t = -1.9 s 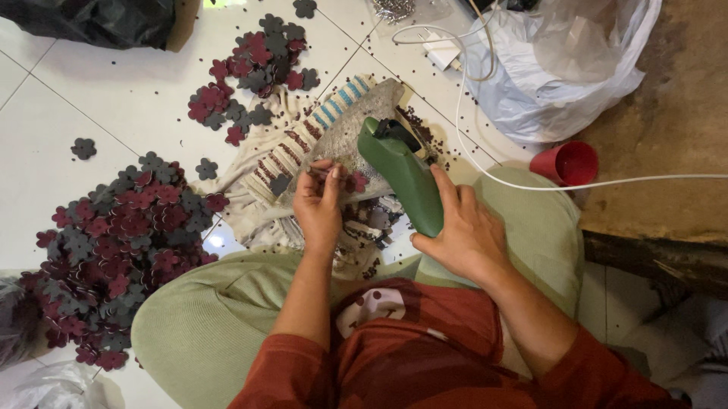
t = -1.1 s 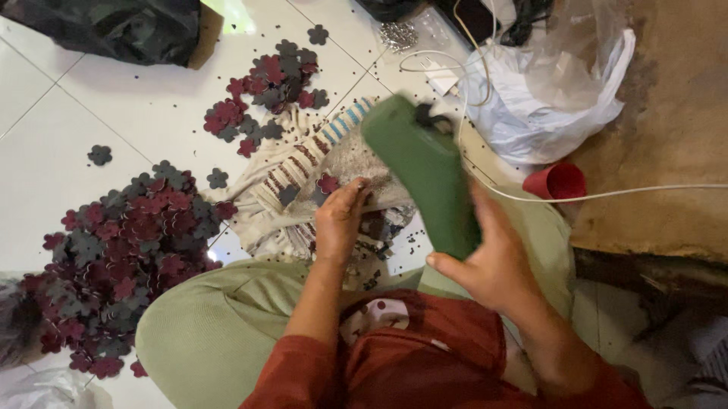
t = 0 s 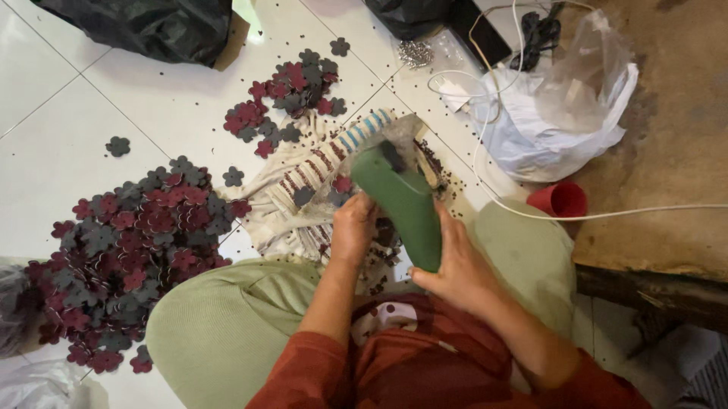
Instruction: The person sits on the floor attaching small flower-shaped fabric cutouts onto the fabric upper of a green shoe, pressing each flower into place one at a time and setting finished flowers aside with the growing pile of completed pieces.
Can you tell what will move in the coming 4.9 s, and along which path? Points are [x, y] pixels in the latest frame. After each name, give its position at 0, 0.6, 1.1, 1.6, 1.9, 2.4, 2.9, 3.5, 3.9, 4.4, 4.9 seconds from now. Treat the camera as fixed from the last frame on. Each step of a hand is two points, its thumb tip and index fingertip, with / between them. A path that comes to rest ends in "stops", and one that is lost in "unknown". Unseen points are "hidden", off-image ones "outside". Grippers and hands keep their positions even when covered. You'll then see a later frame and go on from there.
green shoe last: [402, 202] [457, 203] [422, 231] [426, 205] [431, 199] [419, 203] [418, 201] [417, 203] [417, 204] [415, 204] [414, 210]
small metal hole punch: [382, 191] [382, 193] [366, 190] [362, 195] [370, 198] [313, 188] [318, 187] [338, 184] [344, 191] [344, 191] [370, 194]
maroon and gray flower cutout: hidden hidden hidden [375, 201] [326, 198] [235, 193] stops
maroon and gray flower cutout: [342, 183] [342, 183] [342, 183] [342, 183] [342, 183] [342, 183] [344, 183] [370, 204] [370, 204] [370, 204] hidden
left hand: [376, 204]/[378, 194] [379, 203]/[379, 193] [368, 194]/[365, 190] [362, 204]/[358, 192] [371, 200]/[365, 193] [325, 187]/[311, 187] [333, 179]/[329, 187] [344, 182]/[346, 176] [352, 190]/[351, 184] [352, 193]/[351, 186] [372, 199]/[370, 192]
right hand: [414, 273]/[443, 201] [421, 270]/[436, 230] [441, 286]/[448, 215] [433, 271]/[459, 201] [435, 263]/[462, 199] [428, 268]/[451, 198] [428, 269]/[449, 200] [424, 268]/[448, 196] [425, 271]/[448, 198] [426, 273]/[449, 199] [424, 278]/[445, 203]

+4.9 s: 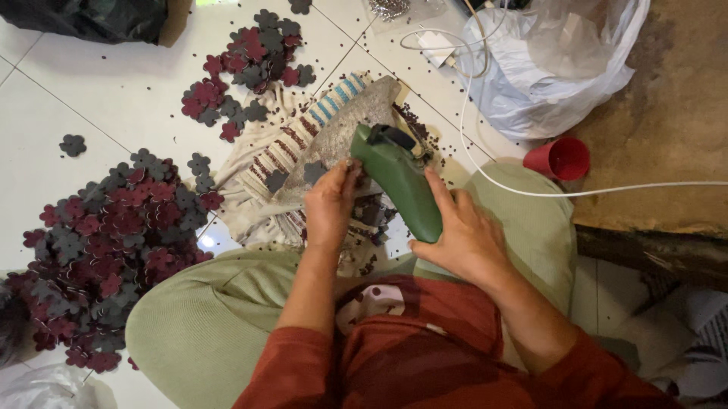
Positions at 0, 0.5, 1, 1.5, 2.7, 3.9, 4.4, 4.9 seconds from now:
green shoe last: [399, 180] [486, 111] [391, 164] [407, 145] [397, 162] [410, 168] [403, 173] [403, 173]
small metal hole punch: [351, 166] [362, 161] [363, 159] [364, 157] hidden [272, 167] [308, 162] [353, 167]
maroon and gray flower cutout: [315, 173] [315, 173] [315, 173] [315, 173] [315, 173] [315, 173] [314, 166] [337, 169]
left hand: [354, 171]/[351, 164] [361, 171]/[357, 159] [361, 168]/[357, 152] [364, 165]/[362, 154] [365, 169]/[362, 162] [281, 176]/[269, 173] [314, 166]/[304, 154] [358, 171]/[347, 166]
right hand: [415, 250]/[432, 169] [469, 252]/[501, 165] [414, 239]/[441, 157] [435, 237]/[466, 131] [421, 241]/[442, 160] [427, 241]/[452, 163] [423, 242]/[437, 163] [422, 243]/[436, 164]

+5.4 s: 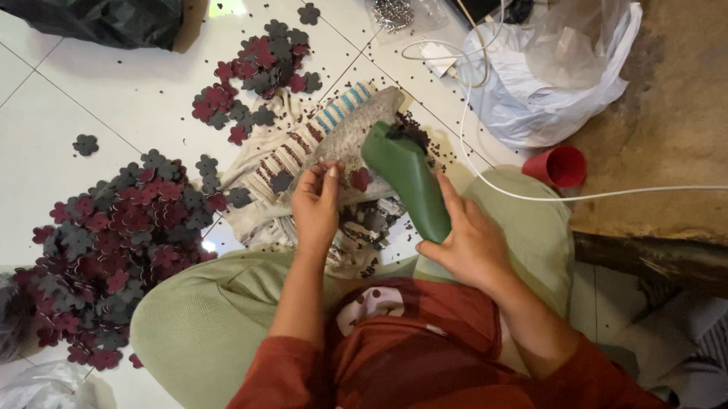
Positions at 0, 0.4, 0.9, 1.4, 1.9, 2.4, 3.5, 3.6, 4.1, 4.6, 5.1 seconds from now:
green shoe last: [407, 178] [407, 177] [407, 179] [420, 168] [489, 122] [446, 166] [444, 151] [505, 119] [395, 170] [453, 141] [435, 139]
small metal hole punch: [326, 169] [331, 172] [338, 172] [362, 169] [366, 163] [337, 164] [366, 166] stops
left hand: [333, 169]/[336, 166] [339, 169]/[336, 162] [347, 173]/[348, 167] [363, 177]/[360, 167] [363, 174]/[364, 160] [340, 163]/[341, 151] [363, 176]/[364, 164] [364, 176]/[365, 163] [361, 182]/[366, 166] [367, 175]/[367, 162] [369, 173]/[368, 161]
right hand: [421, 249]/[443, 170] [422, 247]/[445, 171] [424, 252]/[444, 174] [429, 250]/[463, 169] [458, 254]/[496, 182] [442, 249]/[477, 180] [448, 251]/[495, 168] [462, 248]/[505, 180] [412, 247]/[438, 159] [413, 225]/[433, 176] [445, 251]/[482, 153]

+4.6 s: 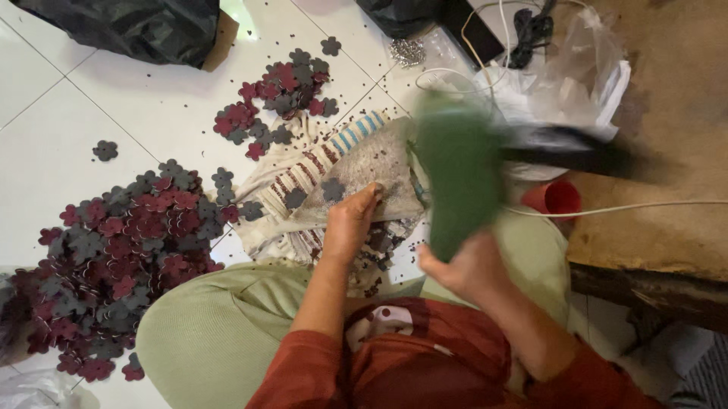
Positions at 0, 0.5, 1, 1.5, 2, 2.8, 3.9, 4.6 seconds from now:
green shoe last: [461, 173] [448, 170] [410, 196] [421, 223] [422, 205] stops
small metal hole punch: [379, 189] [378, 190] [367, 188] [327, 181] [343, 192] [357, 197] [338, 197] [365, 194]
maroon and gray flower cutout: [369, 203] [369, 203] [369, 203] [369, 203] [357, 193] [213, 170] stops
left hand: [374, 199]/[375, 187] [376, 198]/[376, 186] [367, 197]/[367, 187] [336, 188]/[338, 178] [343, 195]/[339, 191] [357, 202]/[354, 192] [342, 192]/[343, 179] [368, 199]/[369, 191]
right hand: [420, 250]/[441, 204] [454, 275]/[493, 185] [427, 273]/[451, 195] [444, 288]/[453, 214] [435, 271]/[457, 201] [431, 270]/[451, 199] [429, 274]/[447, 203] [432, 277]/[449, 201]

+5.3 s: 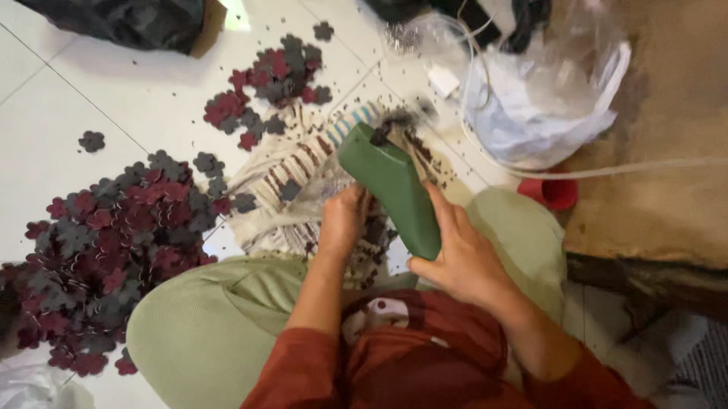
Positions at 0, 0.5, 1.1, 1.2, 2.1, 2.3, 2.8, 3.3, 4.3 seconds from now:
green shoe last: [392, 185] [469, 158] [527, 116] [479, 148] [421, 203] [418, 208] [421, 203] [388, 193] [414, 203]
small metal hole punch: [370, 185] [377, 185] [376, 183] [376, 183] [319, 177] [345, 180] [363, 178] [361, 182] [358, 189]
maroon and gray flower cutout: hidden hidden hidden hidden [333, 199] [360, 192] [368, 192] hidden hidden
left hand: [370, 191]/[368, 192] [374, 196]/[374, 189] [378, 193]/[377, 182] [376, 194]/[376, 186] [321, 180]/[330, 177] [352, 182]/[358, 177] [366, 182]/[364, 170] [363, 194]/[360, 189] [355, 193]/[353, 185]
right hand: [414, 263]/[431, 184] [416, 248]/[445, 187] [452, 255]/[474, 185] [421, 251]/[440, 186] [443, 273]/[455, 197] [439, 272]/[451, 199] [440, 274]/[456, 196] [409, 270]/[426, 187] [429, 272]/[448, 196]

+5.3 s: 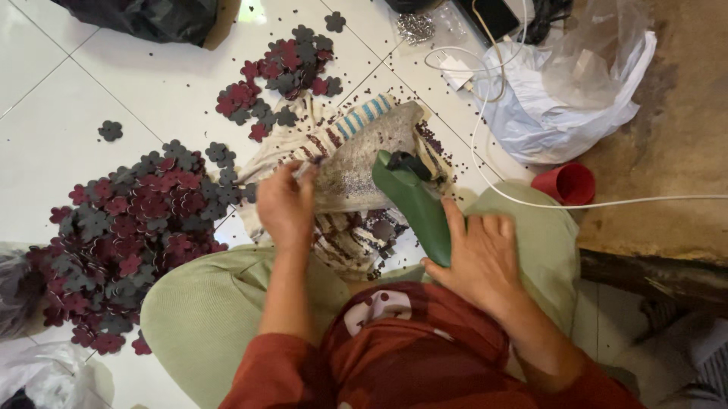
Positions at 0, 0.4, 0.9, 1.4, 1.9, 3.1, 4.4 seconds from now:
green shoe last: [415, 204] [411, 204] [411, 203] [412, 205] [412, 205] [405, 185] [421, 189]
small metal hole punch: [303, 168] [367, 200] [342, 185] [337, 179] [347, 182] hidden [370, 179]
maroon and gray flower cutout: [307, 173] [363, 186] [364, 194] [364, 194] [364, 194] hidden hidden
left hand: [313, 174]/[303, 172] [357, 203]/[355, 196] [347, 185]/[349, 188] [344, 179]/[345, 169] [353, 183]/[356, 176] [375, 188]/[377, 178] [372, 185]/[371, 175]
right hand: [428, 263]/[450, 196] [424, 262]/[446, 194] [423, 264]/[444, 195] [424, 266]/[445, 197] [421, 266]/[446, 195] [422, 257]/[448, 173] [430, 263]/[463, 191]

